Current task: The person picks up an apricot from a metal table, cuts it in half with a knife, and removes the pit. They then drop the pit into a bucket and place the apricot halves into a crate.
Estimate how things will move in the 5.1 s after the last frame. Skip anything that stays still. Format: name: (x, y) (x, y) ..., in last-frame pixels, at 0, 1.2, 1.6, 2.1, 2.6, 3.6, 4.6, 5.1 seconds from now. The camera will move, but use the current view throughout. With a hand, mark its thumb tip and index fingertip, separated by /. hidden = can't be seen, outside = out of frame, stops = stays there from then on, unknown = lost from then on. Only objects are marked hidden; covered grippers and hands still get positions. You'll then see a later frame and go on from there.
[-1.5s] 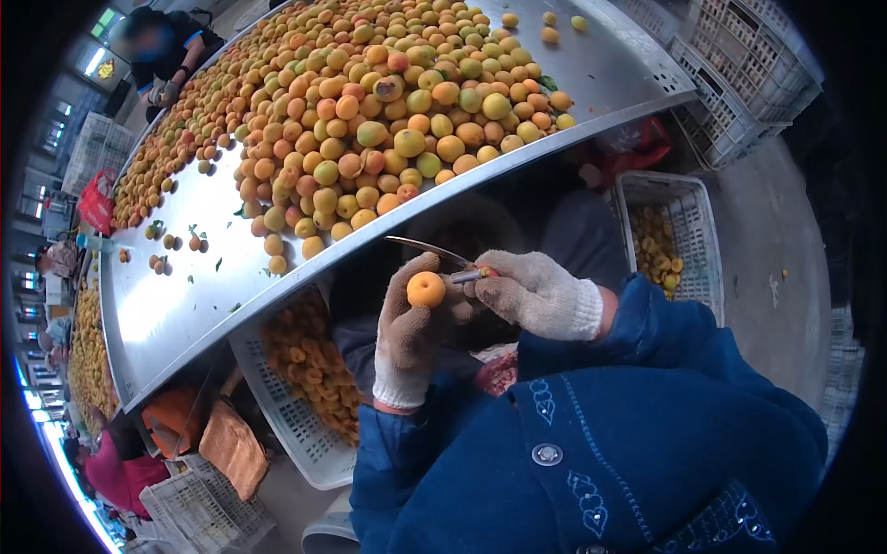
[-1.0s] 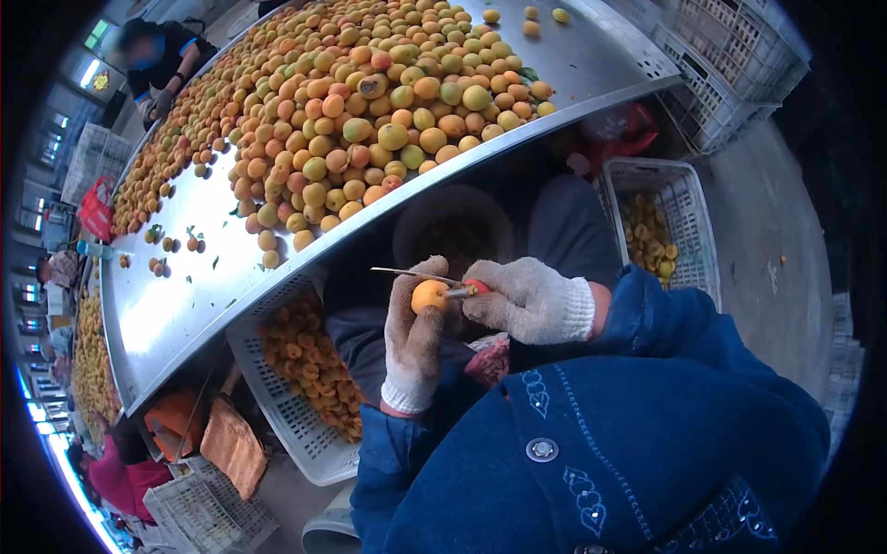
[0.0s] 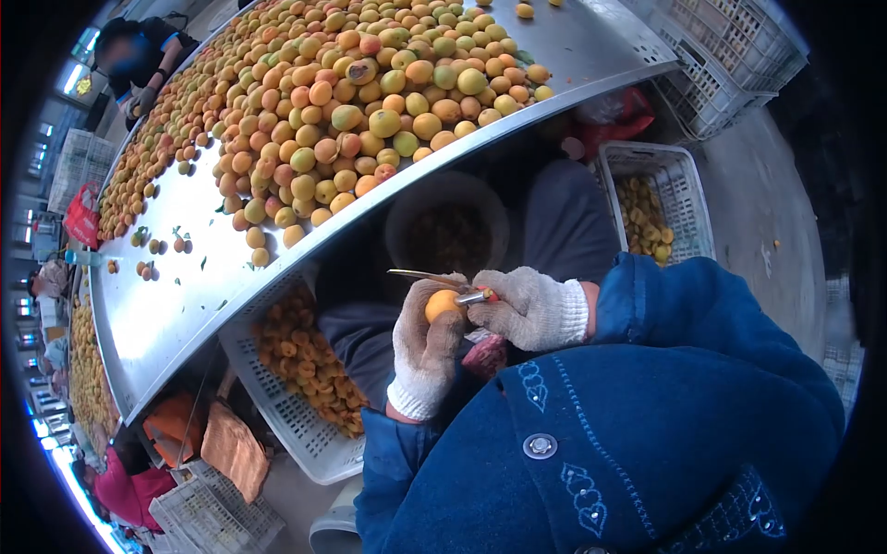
curved knife with red handle: (457, 285) (483, 283) (474, 280) (471, 282) (469, 279) (472, 276) (481, 276) (480, 298)
yellow-orange apricot: (443, 306) (451, 278) (447, 270) (445, 271) (444, 268) (442, 261) (469, 273) (452, 275)
left hand: (456, 310)/(455, 283) (438, 288)/(464, 246) (436, 284)/(446, 233) (413, 274)/(450, 239) (393, 266)/(438, 233) (428, 266)/(436, 230) (485, 285)/(468, 248) (428, 266)/(444, 240)
right hand: (469, 317)/(474, 310) (496, 311)/(495, 316) (482, 311)/(490, 312) (476, 312)/(488, 302) (475, 310)/(481, 292) (479, 303)/(492, 290) (491, 297)/(470, 238) (495, 319)/(469, 256)

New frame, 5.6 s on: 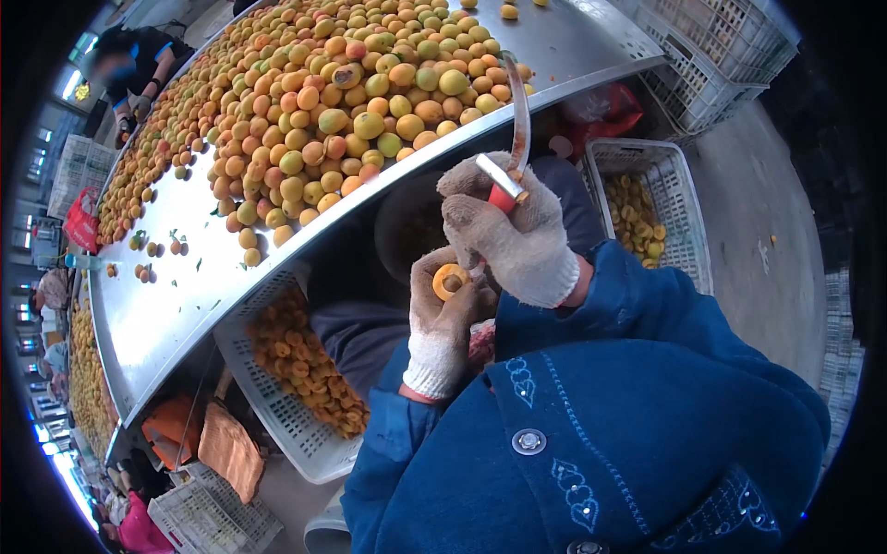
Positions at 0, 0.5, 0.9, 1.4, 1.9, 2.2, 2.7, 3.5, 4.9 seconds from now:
curved knife with red handle: (513, 177) (515, 180) (516, 188) (481, 187) (443, 200) (450, 209) (496, 202) (525, 207) (429, 240)
yellow-orange apricot: (450, 283) (460, 283) (473, 283) (378, 326) (308, 468) (291, 504) hidden hidden hidden
orange apricot: hidden hidden hidden hidden hidden hidden hidden (249, 165) (397, 264)
left hand: (480, 279)/(458, 255) (486, 283)/(464, 256) (484, 270)/(491, 259) (351, 302)/(370, 289) (312, 551)/(311, 547) (276, 500)/(274, 495) (222, 412)/(224, 407) (259, 169)/(243, 160) (339, 250)/(400, 229)
right hand: (454, 208)/(444, 185) (461, 200)/(456, 189) (509, 152)/(494, 168) (452, 192)/(444, 182) (420, 226)/(418, 221) (431, 227)/(428, 225) (477, 218)/(470, 222) (515, 229)/(517, 224) (441, 271)/(447, 279)

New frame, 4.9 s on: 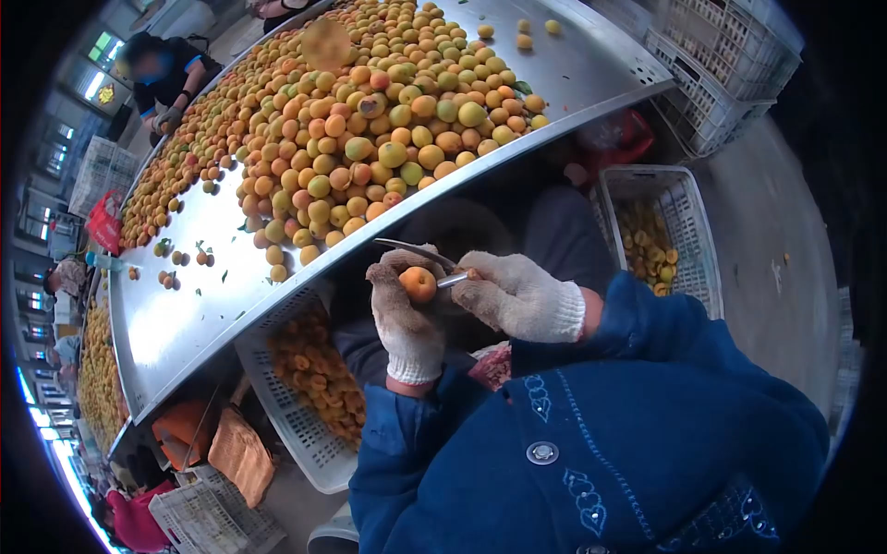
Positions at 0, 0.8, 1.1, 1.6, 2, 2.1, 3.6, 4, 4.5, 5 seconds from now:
curved knife with red handle: (446, 265) (461, 281) (466, 272) (459, 280) (460, 286) (459, 290) (473, 269) (470, 271) (478, 267) (477, 262)
orange apricot: (417, 285) (451, 296) (448, 293) (407, 273) (414, 277) (416, 278) (437, 253) (437, 254) (448, 248) (443, 247)
left hand: (366, 271)/(421, 254) (426, 288)/(457, 282) (431, 279)/(451, 279) (355, 263)/(412, 244) (359, 278)/(412, 246) (368, 277)/(414, 248) (402, 252)/(451, 229) (411, 260)/(448, 232) (432, 247)/(454, 223) (438, 245)/(450, 224)
right hand: (456, 292)/(461, 300) (465, 315)/(472, 299) (463, 283)/(461, 310) (464, 309)/(467, 303) (459, 315)/(467, 306) (457, 318)/(466, 306) (468, 293)/(480, 276) (466, 301)/(475, 286) (470, 294)/(477, 277) (473, 284)/(481, 275)

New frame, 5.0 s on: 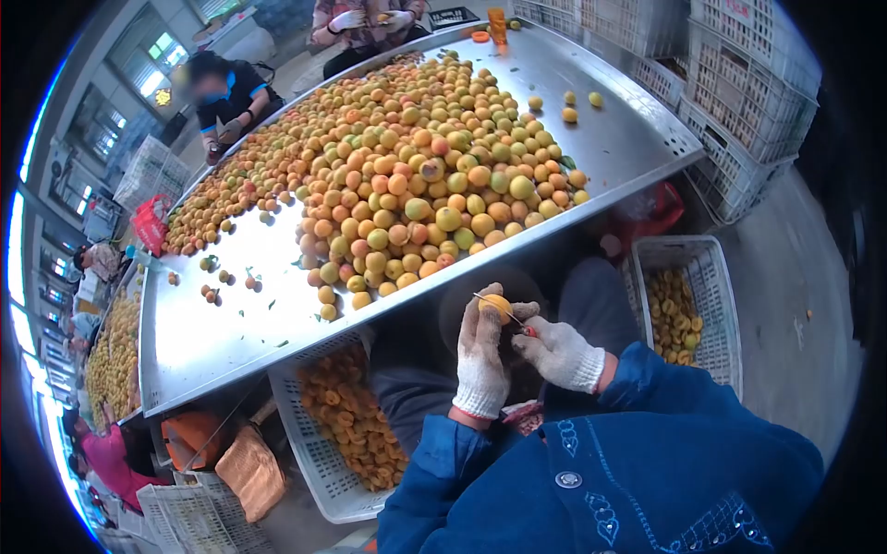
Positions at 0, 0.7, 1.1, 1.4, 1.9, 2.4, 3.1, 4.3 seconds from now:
curved knife with red handle: (520, 324) (519, 345) (530, 343) (517, 332) (536, 313) (535, 318) (544, 316) (570, 260)
orange apricot: (493, 309) (499, 335) (505, 330) (504, 334) (512, 340) (515, 354) stops
left hand: (490, 307)/(501, 289) (502, 329)/(504, 317) (506, 334)/(506, 312) (502, 346)/(502, 323) (507, 342)/(513, 330) (525, 371)/(518, 350) (527, 359)/(515, 330) (536, 351)/(515, 328)
right hand: (515, 342)/(522, 336) (516, 360)/(509, 368) (523, 357)/(521, 315) (519, 354)/(508, 327) (521, 340)/(523, 327) (521, 349)/(526, 343) (523, 335)/(524, 334) (535, 262)/(535, 250)

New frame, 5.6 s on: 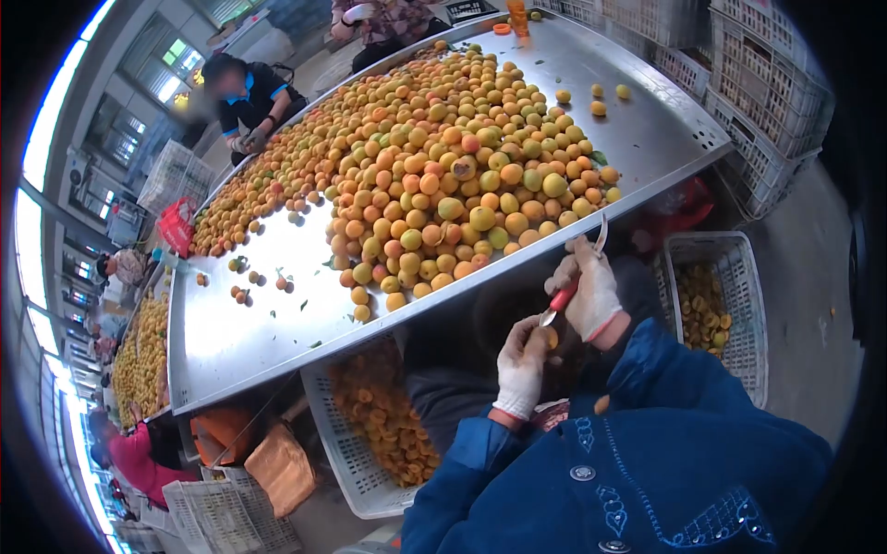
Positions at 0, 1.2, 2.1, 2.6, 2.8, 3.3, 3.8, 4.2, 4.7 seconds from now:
curved knife with red handle: (574, 280) (632, 299) (656, 263) (523, 285) (526, 311) (536, 329) (527, 330) (529, 339) (526, 346)
red-blushed apricot: hidden hidden (426, 180) (494, 302) (507, 323) (516, 337) (505, 335) (498, 328) (501, 329)
left hand: (542, 333)/(544, 319) (352, 304)/(347, 298) (438, 185)/(420, 175) (462, 290)/(499, 283) (480, 315)/(506, 300) (507, 335)/(518, 320) (491, 334)/(510, 319) (468, 332)/(498, 305) (478, 335)/(498, 309)
right hand: (578, 237)/(574, 248) (618, 321)/(614, 326) (648, 277)/(652, 282) (533, 306)/(539, 311) (532, 332)/(541, 336) (531, 355)/(543, 352) (533, 332)/(534, 371) (530, 364)/(528, 357) (523, 366)/(527, 356)

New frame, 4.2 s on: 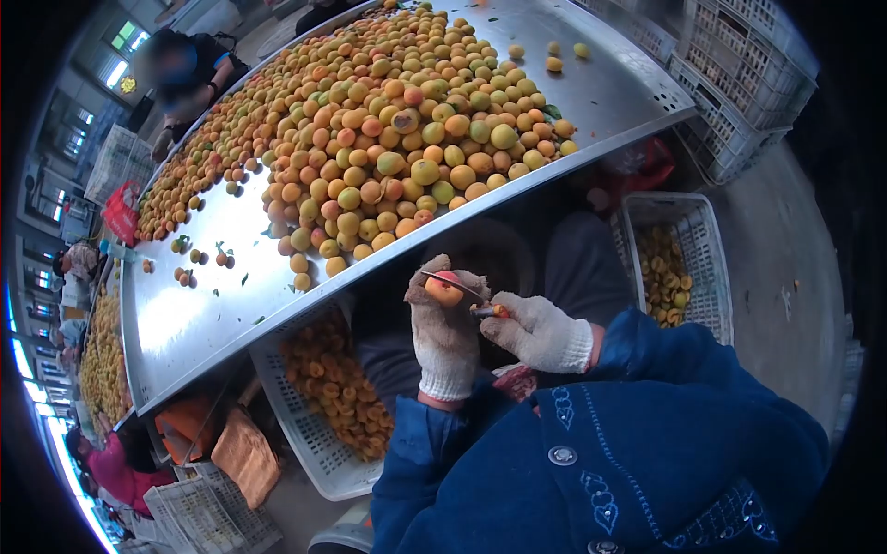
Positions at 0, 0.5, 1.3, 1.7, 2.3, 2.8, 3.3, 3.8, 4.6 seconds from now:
curved knife with red handle: (480, 299) (477, 307) (484, 293) (490, 298) (520, 263) (523, 263) (528, 274) (519, 264) (575, 226)
red-blushed apricot: (443, 288) (446, 289) (459, 272) (460, 273) (483, 287) (512, 306) (502, 307) (502, 316) (502, 319)
left hand: (410, 293)/(443, 261) (420, 296)/(443, 267) (416, 272)/(457, 243) (423, 267)/(465, 249) (483, 283)/(485, 263) (523, 312)/(511, 279) (489, 306)/(485, 283) (499, 308)/(503, 285) (509, 320)/(495, 289)
right hand: (483, 326)/(480, 319) (475, 329)/(480, 317) (482, 317)/(492, 297) (488, 318)/(494, 297) (503, 296)/(509, 283) (515, 294)/(507, 289) (529, 295)/(509, 302) (517, 293)/(508, 287) (530, 248)/(535, 247)

